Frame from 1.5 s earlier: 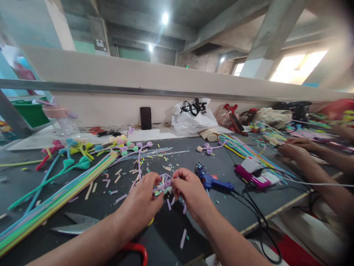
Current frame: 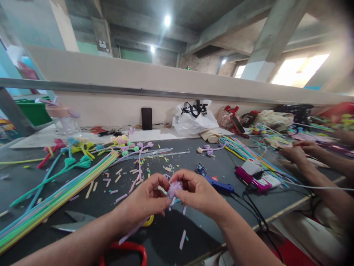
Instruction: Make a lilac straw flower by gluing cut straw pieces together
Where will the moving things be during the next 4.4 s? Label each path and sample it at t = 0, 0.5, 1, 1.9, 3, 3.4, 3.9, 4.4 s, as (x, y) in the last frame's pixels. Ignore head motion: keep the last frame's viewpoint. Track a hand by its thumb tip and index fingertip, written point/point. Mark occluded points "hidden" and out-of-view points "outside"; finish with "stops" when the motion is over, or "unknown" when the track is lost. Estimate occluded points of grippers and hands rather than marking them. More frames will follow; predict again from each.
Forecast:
lilac straw flower with long stem: (170, 193) (168, 194) (167, 190) (166, 185) (169, 189) stops
left hand: (173, 202)/(169, 190) (169, 198)/(167, 192) (165, 195)/(164, 185) (165, 189)/(162, 192) (167, 191)/(165, 195) (170, 188)/(168, 196) (171, 190)/(168, 198) (169, 191)/(167, 194)
right hand: (177, 194)/(172, 186) (174, 195)/(171, 190) (171, 189)/(170, 185) (179, 170)/(174, 166) (181, 177)/(177, 177) (178, 186)/(180, 185) (178, 191)/(179, 191) (180, 191)/(178, 192)

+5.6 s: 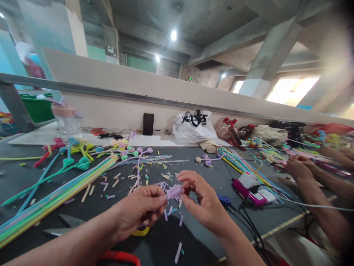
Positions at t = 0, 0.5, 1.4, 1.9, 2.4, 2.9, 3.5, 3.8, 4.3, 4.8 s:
lilac straw flower with long stem: (169, 196) (163, 186) (165, 191) (167, 192) (166, 194) (169, 194) (170, 201) stops
left hand: (169, 196)/(162, 203) (158, 191)/(158, 199) (161, 198)/(161, 192) (160, 200)/(163, 198) (160, 200)/(163, 201) (163, 201)/(166, 183) (166, 206)/(170, 200) (164, 206)/(170, 203) (164, 206)/(170, 203) (165, 206)/(168, 209)
right hand: (183, 195)/(180, 182) (169, 190)/(166, 186) (168, 194)/(171, 187) (167, 197)/(170, 187) (167, 194)/(170, 192) (178, 191)/(182, 191) (176, 203)/(175, 200) (175, 203)/(174, 202) (175, 202)/(176, 202) (172, 199)/(175, 203)

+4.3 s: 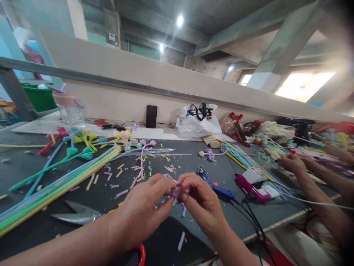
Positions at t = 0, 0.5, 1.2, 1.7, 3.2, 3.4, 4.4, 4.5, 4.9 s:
lilac straw flower with long stem: (176, 192) (176, 194) (177, 195) (176, 197) (182, 201) (181, 202) (168, 183) (169, 178) (187, 177)
left hand: (170, 198)/(176, 195) (171, 198)/(174, 200) (171, 202)/(174, 193) (170, 201)/(174, 199) (177, 201)/(176, 206) (177, 202)/(176, 208) (170, 179)/(171, 184) (171, 179)/(171, 183) (181, 177)/(181, 164)
right hand: (182, 195)/(183, 194) (178, 191)/(182, 195) (189, 193)/(193, 196) (182, 199)/(185, 202) (184, 203)/(187, 203) (183, 204)/(187, 206) (170, 175)/(170, 180) (171, 172)/(172, 177) (188, 172)/(186, 177)

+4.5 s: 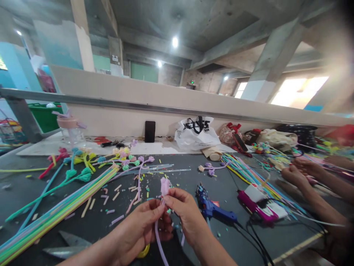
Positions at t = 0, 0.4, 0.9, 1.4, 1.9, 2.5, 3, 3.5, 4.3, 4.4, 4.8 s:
lilac straw flower with long stem: (162, 203) (181, 201) (183, 205) (183, 211) (183, 210) (180, 216) (174, 210) (176, 209) (174, 211) (178, 216) (185, 221)
left hand: (164, 205)/(165, 208) (174, 201)/(175, 186) (180, 200)/(183, 189) (181, 205)/(182, 201) (180, 206)/(179, 200) (176, 209)/(175, 206) (169, 200)/(170, 196) (174, 208)/(175, 202) (175, 211)/(174, 206) (175, 215)/(176, 206) (178, 210)/(175, 207)
right hand: (164, 198)/(165, 202) (181, 196)/(180, 201) (183, 202)/(181, 207) (184, 205)/(181, 211) (184, 202)/(181, 204) (179, 208)/(179, 208) (175, 218)/(178, 227) (174, 214)/(176, 210) (173, 211)/(176, 214) (175, 211)/(178, 212) (184, 205)/(183, 210)

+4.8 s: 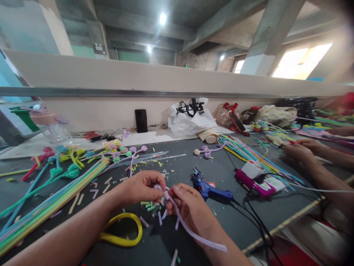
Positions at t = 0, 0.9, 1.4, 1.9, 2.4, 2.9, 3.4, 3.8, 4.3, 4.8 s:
lilac straw flower with long stem: (174, 205) (165, 203) (145, 177) (166, 208) (163, 199) (162, 201) (161, 201) (166, 206) (164, 202) (164, 200)
left hand: (166, 195)/(164, 192) (150, 184)/(149, 180) (134, 169)/(131, 167) (152, 190)/(152, 185) (157, 195)/(163, 182) (159, 197)/(159, 192) (157, 201)/(158, 197) (158, 197)/(162, 188) (158, 197)/(165, 183) (160, 191)/(168, 177)
right hand: (173, 189)/(173, 195) (179, 187)/(176, 186) (174, 190)/(168, 191) (166, 193)/(161, 200) (164, 201)/(162, 213) (162, 197)/(158, 209) (161, 197)/(160, 214) (163, 197)/(158, 205) (159, 198)/(161, 203) (163, 199)/(162, 204)

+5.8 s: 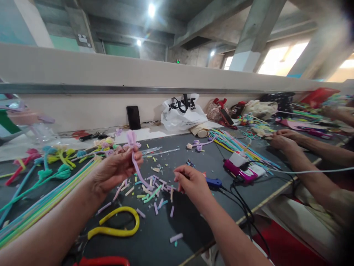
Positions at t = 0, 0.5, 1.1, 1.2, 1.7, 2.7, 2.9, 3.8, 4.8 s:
lilac straw flower with long stem: (135, 160) (142, 174) (139, 174) (139, 175) (137, 174) (111, 153) (110, 152) hidden (130, 168)
left hand: (135, 154)/(136, 152) (146, 165)/(147, 168) (144, 164)/(146, 167) (144, 165)/(146, 167) (143, 164)/(144, 166) (118, 144)/(120, 144) (116, 143)/(119, 143) unknown
right hand: (175, 175)/(173, 176) (169, 184)/(164, 183) (165, 189)/(159, 191) (166, 191)/(160, 194) (164, 185)/(160, 187) (150, 177)/(144, 177) (126, 179)/(122, 181) (165, 177)/(161, 178) (161, 196)/(156, 197)

